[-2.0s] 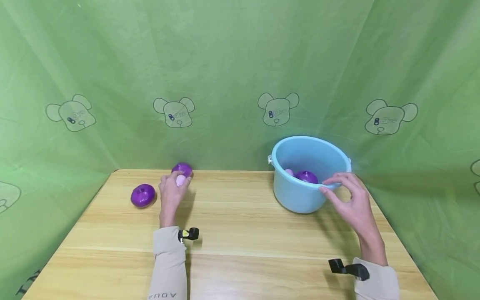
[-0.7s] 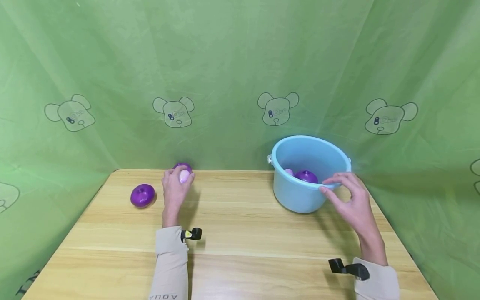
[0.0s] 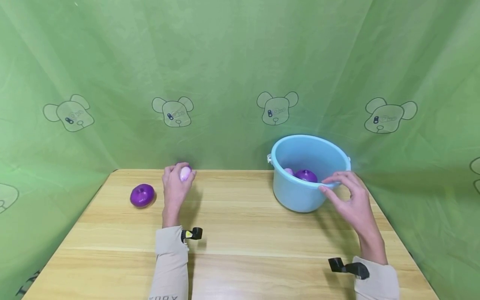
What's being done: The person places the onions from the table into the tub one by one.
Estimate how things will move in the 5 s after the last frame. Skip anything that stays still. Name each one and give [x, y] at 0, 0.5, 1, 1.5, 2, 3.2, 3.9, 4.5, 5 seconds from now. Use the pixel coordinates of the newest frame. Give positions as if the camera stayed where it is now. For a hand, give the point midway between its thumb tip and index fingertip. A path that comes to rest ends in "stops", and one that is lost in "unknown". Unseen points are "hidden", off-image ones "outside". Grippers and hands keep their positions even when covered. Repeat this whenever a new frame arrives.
pale purple onion: [181, 174] [180, 172] [181, 170] [182, 169] [185, 168] [196, 167] [210, 164] [218, 164] [224, 163]
left hand: [204, 169] [204, 165] [205, 164] [207, 163] [210, 161] [222, 160] [235, 159] [242, 159] [248, 159]

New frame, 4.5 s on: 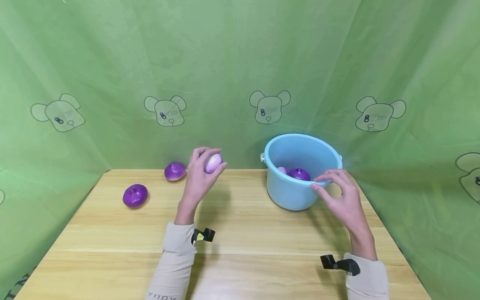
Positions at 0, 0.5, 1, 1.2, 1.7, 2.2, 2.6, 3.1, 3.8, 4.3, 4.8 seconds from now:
pale purple onion: [211, 163] [217, 162] [223, 161] [225, 161] [232, 159] [238, 159] [243, 159] [251, 159] [260, 158] [269, 157] [278, 157]
left hand: [235, 158] [241, 158] [247, 157] [249, 156] [257, 156] [263, 155] [266, 156] [272, 157] [284, 156] [291, 154] [299, 155]

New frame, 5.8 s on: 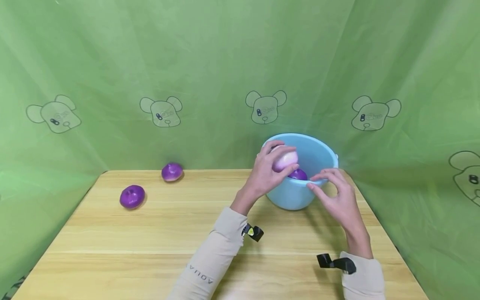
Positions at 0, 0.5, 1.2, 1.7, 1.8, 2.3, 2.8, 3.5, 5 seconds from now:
pale purple onion: [285, 159] [288, 159] [289, 160] [290, 162] [290, 162] [290, 163] [290, 163] [290, 163] [306, 174]
left hand: [307, 158] [309, 159] [312, 161] [312, 164] [312, 164] [311, 164] [311, 164] [311, 165] [310, 169]

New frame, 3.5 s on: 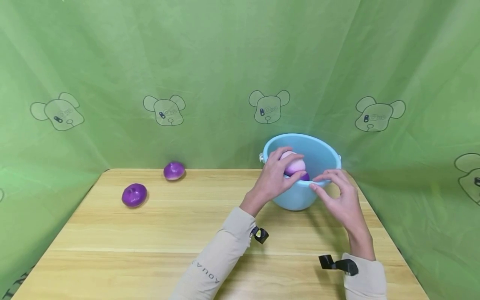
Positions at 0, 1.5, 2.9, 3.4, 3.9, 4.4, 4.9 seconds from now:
pale purple onion: [293, 163] [309, 174] stops
left hand: [314, 165] [313, 169] [301, 172] [293, 176] [284, 176] [276, 178] [267, 180]

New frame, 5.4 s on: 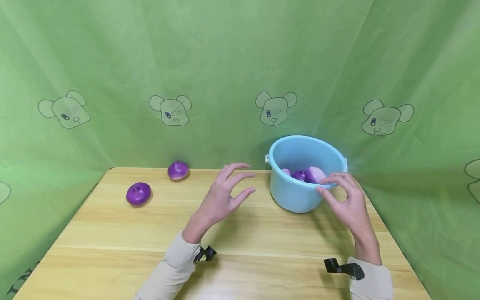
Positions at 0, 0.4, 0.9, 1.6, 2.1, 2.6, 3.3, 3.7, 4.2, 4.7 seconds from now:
left hand: [266, 183] [260, 180] [250, 175] [233, 167] [225, 163] [218, 162] [209, 160] [203, 159] [196, 159] [191, 159]

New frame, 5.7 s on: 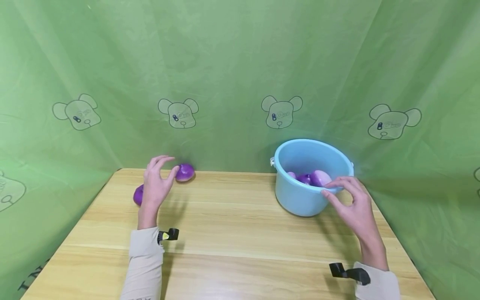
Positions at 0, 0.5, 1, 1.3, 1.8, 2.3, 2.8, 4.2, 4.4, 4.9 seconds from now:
left hand: [189, 163] [186, 164] [183, 167] [182, 169] [178, 172] [175, 175] [174, 179] [171, 186] stops

